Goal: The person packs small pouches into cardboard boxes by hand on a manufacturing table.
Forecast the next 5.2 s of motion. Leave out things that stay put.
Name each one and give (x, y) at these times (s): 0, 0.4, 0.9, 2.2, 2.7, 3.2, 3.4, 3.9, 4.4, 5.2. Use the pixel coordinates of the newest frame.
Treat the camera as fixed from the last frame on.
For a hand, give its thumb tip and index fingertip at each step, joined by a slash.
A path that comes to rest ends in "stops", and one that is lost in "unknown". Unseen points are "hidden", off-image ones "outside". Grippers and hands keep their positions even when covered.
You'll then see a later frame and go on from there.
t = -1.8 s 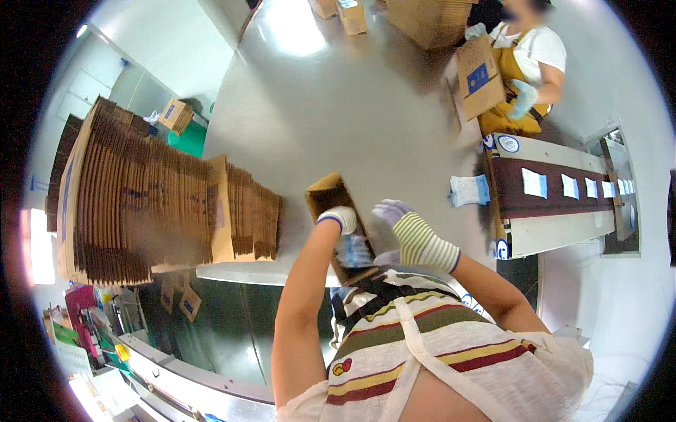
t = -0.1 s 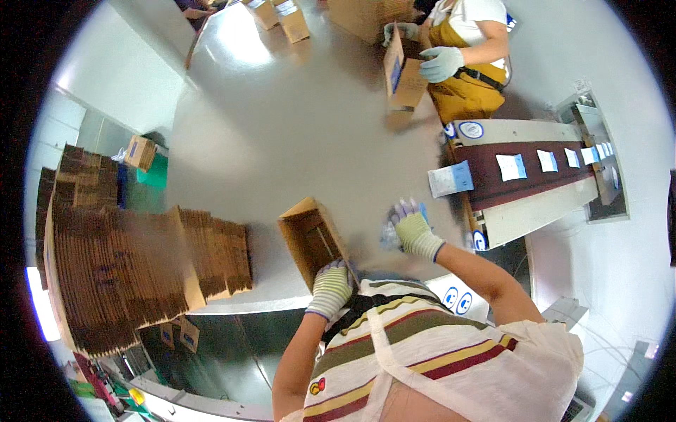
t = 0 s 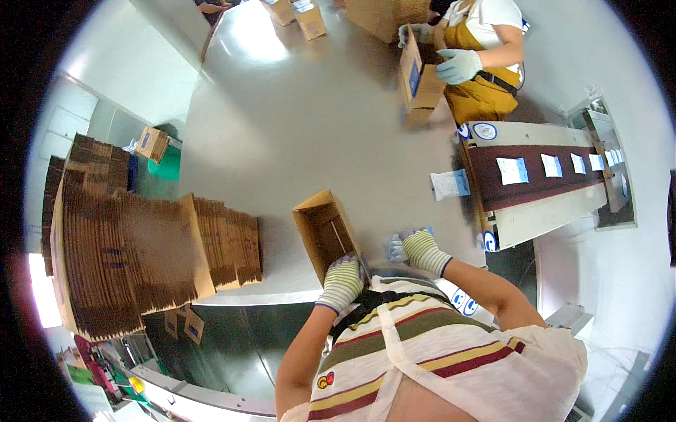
brown cardboard box: (327, 238) (329, 238) (334, 260) (339, 241) (334, 240) (328, 246) (327, 248) (325, 252) (337, 257) (314, 255)
bunch of white and blue pouches: (404, 246) (329, 232) (338, 238) hidden hidden hidden hidden hidden hidden hidden
bunch of white and blue pouches: hidden hidden hidden (453, 186) (449, 186) (422, 225) (411, 238) (402, 256) (335, 218) (326, 220)
left hand: (361, 270)/(356, 259) (369, 269)/(358, 258) (339, 217)/(333, 213) (343, 262)/(335, 246) (343, 258)/(337, 244) (345, 254)/(338, 241) (345, 253)/(338, 240) (346, 249)/(341, 237) (360, 245)/(358, 237) (326, 274)/(317, 275)
right hand: (405, 257)/(403, 235) (329, 246)/(321, 230) (344, 256)/(336, 219) (509, 163)/(508, 153) (465, 182)/(459, 166) (423, 242)/(428, 214) (410, 255)/(412, 225) (407, 260)/(402, 241) (329, 246)/(321, 211) (353, 299)/(348, 285)

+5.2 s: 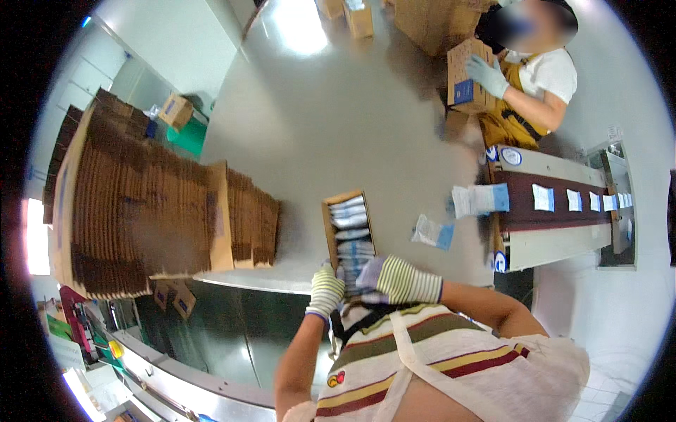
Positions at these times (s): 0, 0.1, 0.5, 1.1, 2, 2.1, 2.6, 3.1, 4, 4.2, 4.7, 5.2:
brown cardboard box: (351, 243) (351, 224) (335, 103) outside stops
brown cardboard box: (66, 200) (66, 200) (66, 200) (56, 209) (357, 251) (361, 255) (348, 249) (370, 243) (351, 239) (349, 232) (346, 220) (339, 219)
bunch of white and blue pouches: (349, 216) (351, 205) (336, 89) hidden hidden hidden hidden hidden hidden hidden hidden hidden
bunch of white and blue pouches: hidden hidden hidden hidden hidden hidden (491, 244) (491, 244) (491, 244) (491, 244) (491, 244) (463, 239)
left hand: (340, 269)/(329, 269) (336, 248)/(326, 247) (237, 200)/(229, 174) (72, 235)/(53, 215) (299, 270)/(301, 268) (307, 274)/(301, 271) (340, 288)/(324, 271) (384, 265)/(380, 245) (319, 294)/(311, 285) (324, 295)/(325, 272) (350, 278)/(352, 256) (355, 279)/(353, 254)
right hand: (368, 296)/(365, 282) (362, 286)/(357, 275) (342, 135)/(344, 108) (371, 246)/(370, 229) (391, 201)/(402, 191) (393, 212)/(402, 198) (377, 246)/(379, 227) (403, 211)/(392, 212) (349, 262)/(347, 257) (345, 254)/(342, 252) (407, 268)/(405, 252) (428, 240)/(432, 233)

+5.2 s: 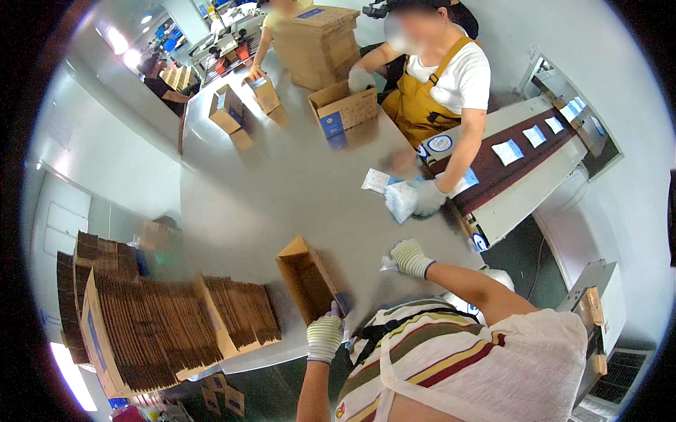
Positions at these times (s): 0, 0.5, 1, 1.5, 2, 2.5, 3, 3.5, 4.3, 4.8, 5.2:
bunch of white and blue pouches: (397, 261) (399, 271) (393, 277) (422, 214) (403, 236) (389, 265) (372, 237) (346, 231) (277, 320) (299, 317) (333, 313)
left hand: (342, 322)/(333, 304) (343, 320)/(334, 302) (344, 320)/(334, 300) (344, 321)/(334, 303) (343, 323)/(334, 302) (344, 321)/(333, 302) (347, 317)/(336, 303) (341, 316)/(335, 301) (360, 305)/(354, 302) (314, 268)/(310, 259) (339, 286)/(337, 282)
right hand: (395, 263)/(396, 255) (398, 279)/(394, 270) (398, 283)/(395, 279) (426, 227)/(424, 219) (406, 248)/(407, 242) (407, 278)/(405, 260) (382, 238)/(385, 228) (369, 246)/(368, 226) (322, 302)/(313, 292) (347, 295)/(328, 276) (365, 302)/(354, 271)

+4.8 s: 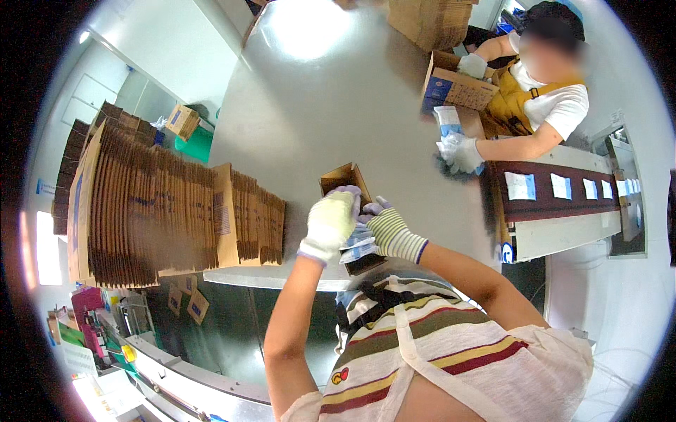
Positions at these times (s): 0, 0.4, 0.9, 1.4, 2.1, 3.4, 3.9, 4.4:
brown cardboard box: (350, 211) (336, 230) (347, 237) (348, 234) (347, 239) (342, 233) (345, 232) (361, 227)
bunch of white and blue pouches: (357, 241) (353, 259) hidden hidden hidden hidden hidden hidden
bunch of white and blue pouches: hidden hidden (486, 190) (486, 190) (487, 189) (430, 227) (343, 246) (360, 228)
left hand: (358, 202)/(356, 192) (356, 235)/(354, 231) (380, 270)/(371, 268) (382, 271)/(372, 263) (380, 275)/(369, 263) (376, 272)/(367, 264) (381, 274)/(375, 255) (368, 259)/(369, 246)
right hand: (370, 246)/(359, 218) (393, 259)/(394, 223) (391, 255)/(392, 239) (391, 264)/(390, 250) (496, 185)/(497, 177) (424, 238)/(432, 230) (347, 241)/(340, 236) (370, 249)/(366, 218)

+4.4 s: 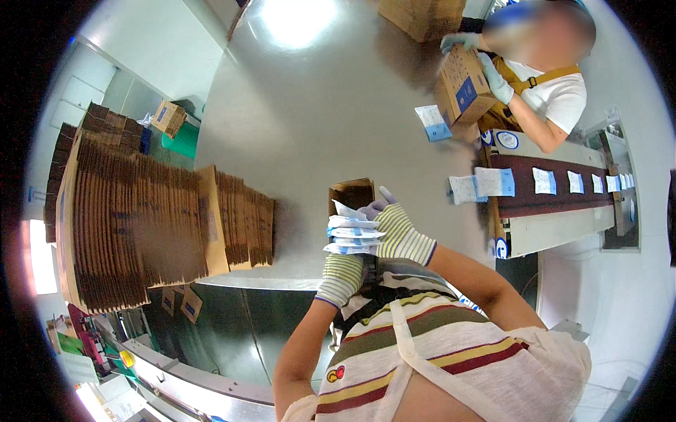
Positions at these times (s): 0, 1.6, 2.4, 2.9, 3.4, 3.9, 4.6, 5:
brown cardboard box: (353, 224) (360, 227) (343, 238) (343, 240) (347, 249) (340, 251) (348, 216) (328, 174)
bunch of white and blue pouches: (353, 231) (353, 252) (352, 258) (351, 260) (356, 270) (355, 276) hidden hidden
bunch of white and blue pouches: (469, 189) (465, 192) (413, 250) (390, 199) (314, 222) (326, 220) (346, 188) (332, 165)
left hand: (361, 256)/(362, 243) (362, 228)/(359, 224) (340, 219)/(340, 218) (356, 223)/(350, 211) (369, 238)/(365, 228) (363, 248)/(362, 241) (341, 238)/(331, 230) (208, 254)/(196, 231)
right hand: (363, 247)/(358, 215) (471, 196)/(466, 185) (419, 261)/(428, 246) (389, 205)/(382, 183) (326, 229)/(328, 201) (332, 227)/(332, 189) (372, 278)/(361, 265) (341, 229)/(346, 224)

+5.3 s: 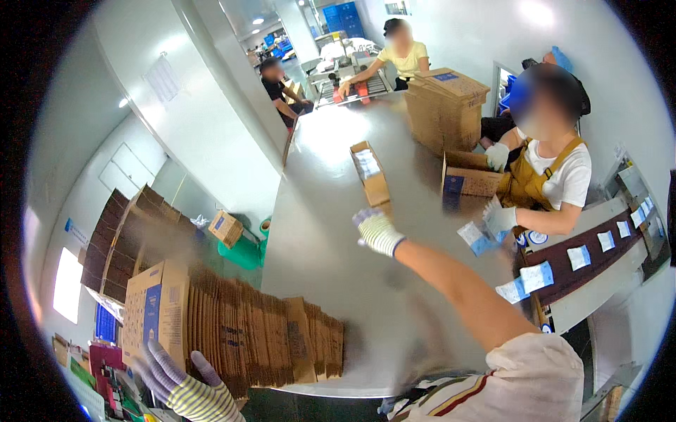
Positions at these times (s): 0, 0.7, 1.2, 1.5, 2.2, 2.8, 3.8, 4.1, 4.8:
brown cardboard box: (370, 174) (374, 119) (374, 119) (374, 119) (374, 119) (374, 119) (374, 119) (374, 119) hidden
brown cardboard box: (153, 314) (202, 314) (435, 341) (424, 341) (417, 345) (414, 348) (420, 335) (410, 326) (390, 333)
left hand: (186, 355)/(161, 341) outside (402, 364)/(396, 360) (383, 359)/(375, 355) (413, 361)/(396, 366) (427, 363)/(423, 353) (386, 376)/(393, 364) (412, 373)/(410, 367) (409, 374)/(397, 365)
right hand: (367, 242)/(365, 222) (427, 298)/(423, 278) (470, 297)/(473, 288) (454, 303)/(461, 294) (435, 330)/(433, 320) (442, 323)/(444, 311) (423, 355)/(418, 350) (424, 338)/(419, 331) (459, 383)/(456, 376)

